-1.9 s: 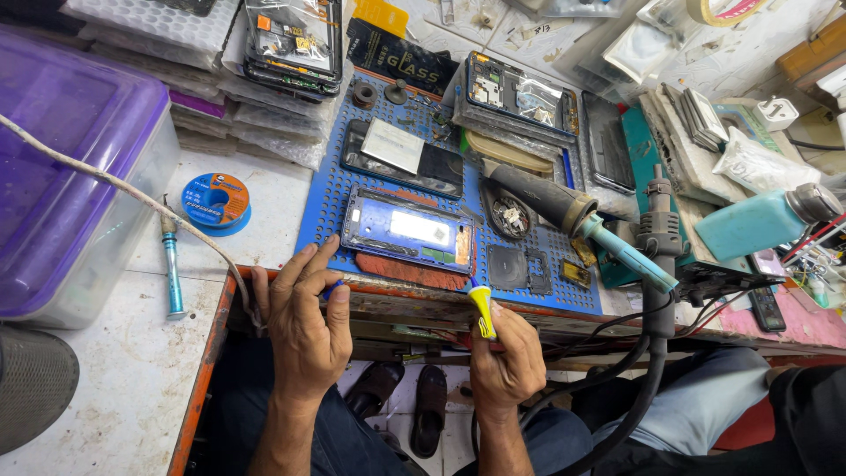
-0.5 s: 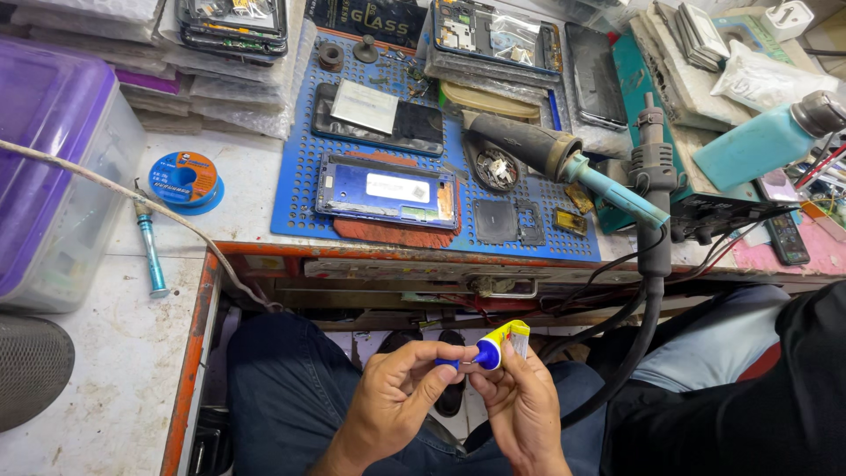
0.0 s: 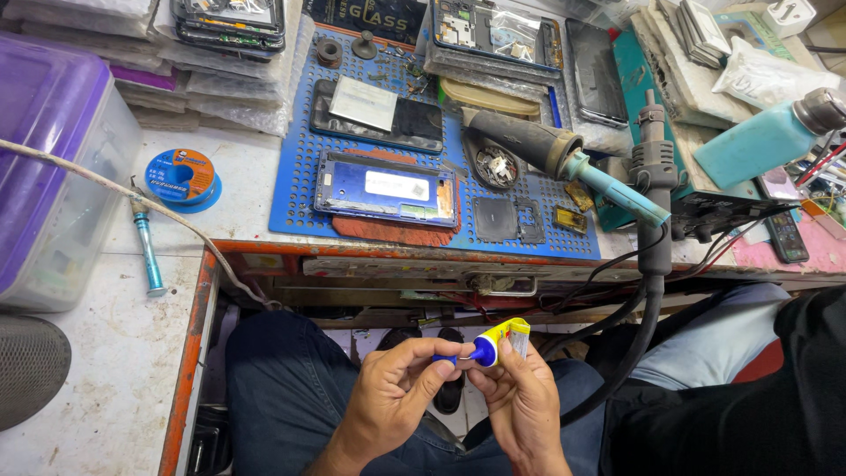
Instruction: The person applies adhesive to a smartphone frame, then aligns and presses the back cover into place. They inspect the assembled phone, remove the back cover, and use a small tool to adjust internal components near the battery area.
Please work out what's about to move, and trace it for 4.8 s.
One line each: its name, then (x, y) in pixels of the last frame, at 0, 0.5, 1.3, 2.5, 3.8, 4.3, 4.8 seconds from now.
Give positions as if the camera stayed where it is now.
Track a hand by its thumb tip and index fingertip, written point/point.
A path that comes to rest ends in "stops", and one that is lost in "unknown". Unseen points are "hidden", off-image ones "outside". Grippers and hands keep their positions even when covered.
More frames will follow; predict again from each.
yellow glue tube: (501, 342) (490, 348) (66, 405) stops
blue glue cap: (444, 360) (451, 353) outside stops
copper-backed phone display panel: hidden hidden outside outside (369, 329) (368, 331) (361, 344)
left hand: (448, 365)/(460, 347) (445, 356)/(434, 351) (355, 321)/(345, 305) (342, 312)/(344, 303) (278, 344)/(372, 284) (292, 329)/(376, 281) (295, 336)/(386, 293)
right hand: (509, 341)/(493, 334) (486, 351)/(487, 340) (126, 448)/(123, 372) outside (417, 377)/(422, 345) (420, 384)/(412, 353) (449, 358)/(381, 358)

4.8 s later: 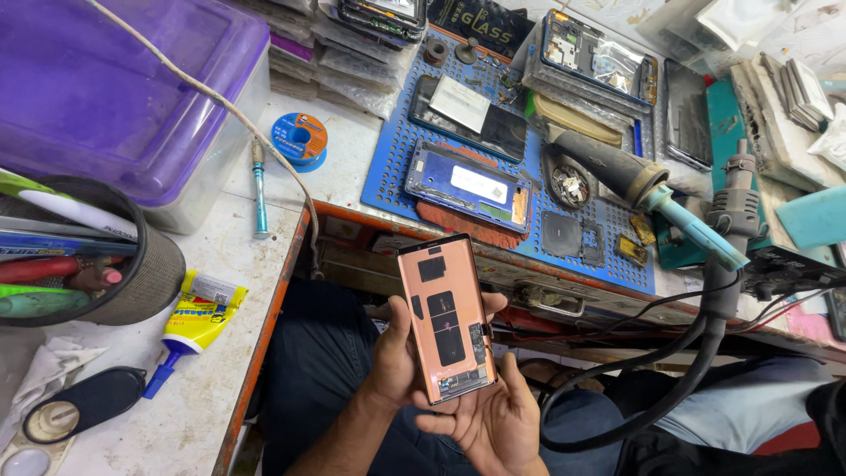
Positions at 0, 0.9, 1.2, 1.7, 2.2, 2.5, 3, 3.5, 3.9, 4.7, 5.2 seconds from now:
copper-backed phone display panel: (447, 319) (636, 292) (649, 202) (624, 181) (625, 182) (624, 184) (609, 180) (545, 172) (538, 175) (530, 177) (527, 176)
blue smartphone frame with battery: (469, 188) (469, 188) (468, 185) (481, 181) (492, 191) (506, 188) (507, 165) (497, 179) (501, 183) stops
left hand: (393, 298)/(474, 278) (424, 203)/(405, 96) (429, 207)/(417, 103) (436, 220)/(437, 101) (448, 220)/(471, 130) (496, 229)/(502, 132) (523, 199)/(486, 73) (509, 169)/(479, 78) (513, 175)/(483, 78) (525, 185)/(494, 85) (526, 188)/(493, 89)
right hand: (514, 353)/(448, 340) (653, 357)/(601, 284) (616, 260)/(619, 213) (606, 228)/(599, 196) (608, 230)/(600, 198) (608, 230)/(600, 197) (585, 235)/(591, 192) (531, 258)/(553, 207) (530, 261)/(549, 209) (524, 265)/(543, 213) (524, 263)/(541, 215)

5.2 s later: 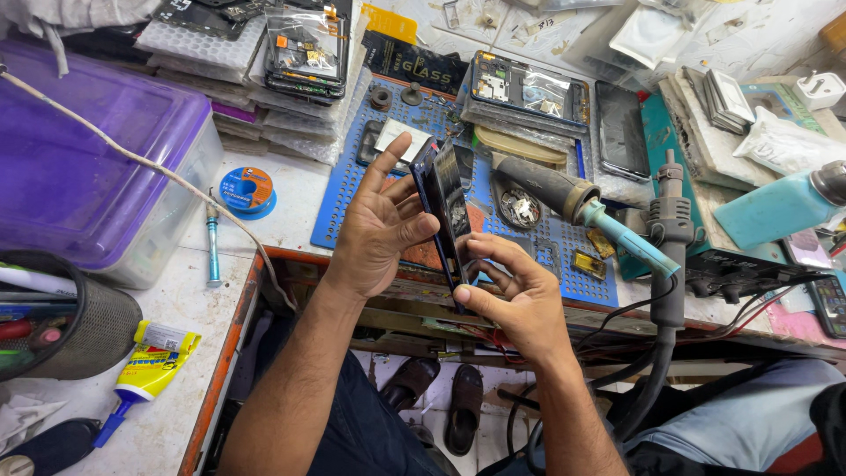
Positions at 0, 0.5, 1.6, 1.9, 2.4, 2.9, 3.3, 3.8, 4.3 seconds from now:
left hand: (435, 225)/(408, 138) (436, 224)/(410, 139) (437, 222)/(411, 147) (438, 225)/(414, 149) (435, 222)/(414, 151) (434, 222)/(415, 153) (433, 222)/(416, 155) (436, 225)/(419, 156) (437, 229)/(423, 158)

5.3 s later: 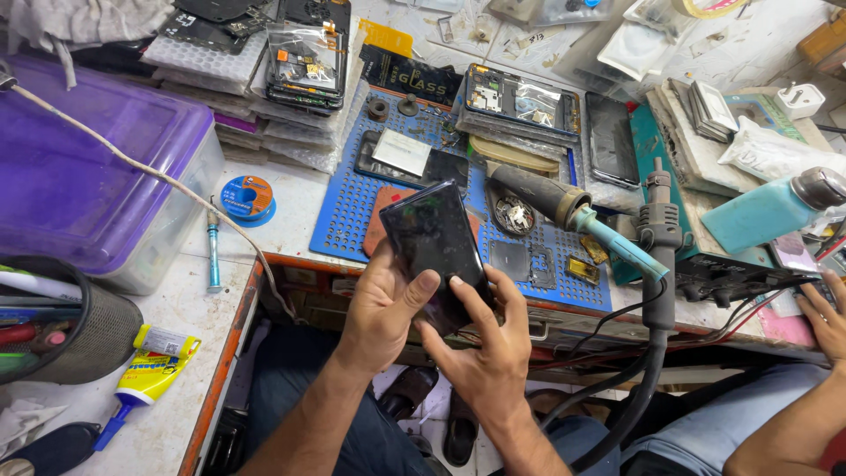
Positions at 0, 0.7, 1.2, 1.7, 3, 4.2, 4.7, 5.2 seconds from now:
copper-backed phone display panel: (438, 254) (425, 312) (426, 317) hidden hidden hidden hidden hidden
blue smartphone frame with battery: (439, 257) (429, 313) (431, 319) (414, 334) (418, 214) (418, 209) (418, 210) (403, 209)
left hand: (427, 280)/(427, 232) (418, 313)/(416, 270) (421, 317)/(403, 259) (416, 366)/(434, 319) (422, 215)/(446, 192) (411, 208)/(436, 188) (412, 209)/(436, 188) (404, 207)/(431, 189)
right hand: (424, 324)/(457, 278) (451, 348)/(462, 328) (450, 351)/(465, 334) (416, 391)/(424, 376) (464, 230)/(452, 230) (458, 223)/(452, 221) (456, 224)/(450, 220) (451, 232)/(444, 218)

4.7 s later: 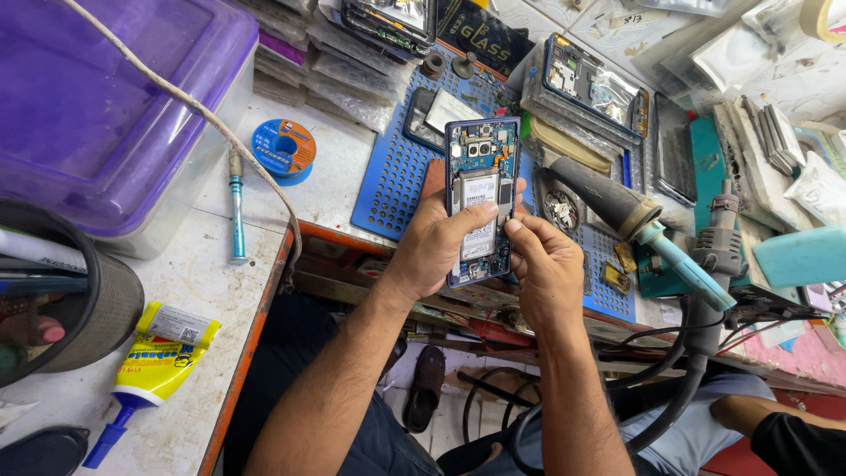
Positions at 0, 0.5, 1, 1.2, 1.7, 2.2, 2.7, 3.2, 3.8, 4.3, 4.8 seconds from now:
left hand: (491, 206)/(518, 184) (483, 202)/(515, 185) (485, 205)/(517, 192) (485, 205)/(518, 196) (485, 208)/(515, 199) stops
right hand: (516, 225)/(506, 218) (524, 240)/(527, 224) (518, 247)/(514, 231) (518, 247)/(512, 230) (517, 264)/(501, 231) (505, 260)/(501, 229) (507, 261)/(501, 226) (507, 256)/(503, 227) (506, 251)/(498, 229) (508, 258)/(508, 228) (505, 260)/(508, 227)

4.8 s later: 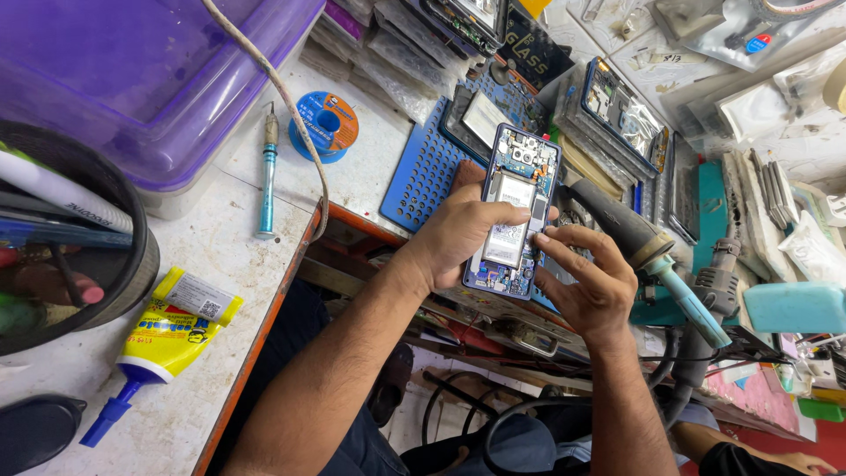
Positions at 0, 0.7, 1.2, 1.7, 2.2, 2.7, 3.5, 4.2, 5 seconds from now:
right hand: (528, 269)/(541, 238) (532, 264)/(532, 237) (535, 267)/(530, 235) (533, 271)/(536, 235) (531, 270)/(545, 235) (534, 260)/(533, 239) (531, 272)/(549, 239) (528, 280)/(533, 258) (526, 282)/(529, 260)

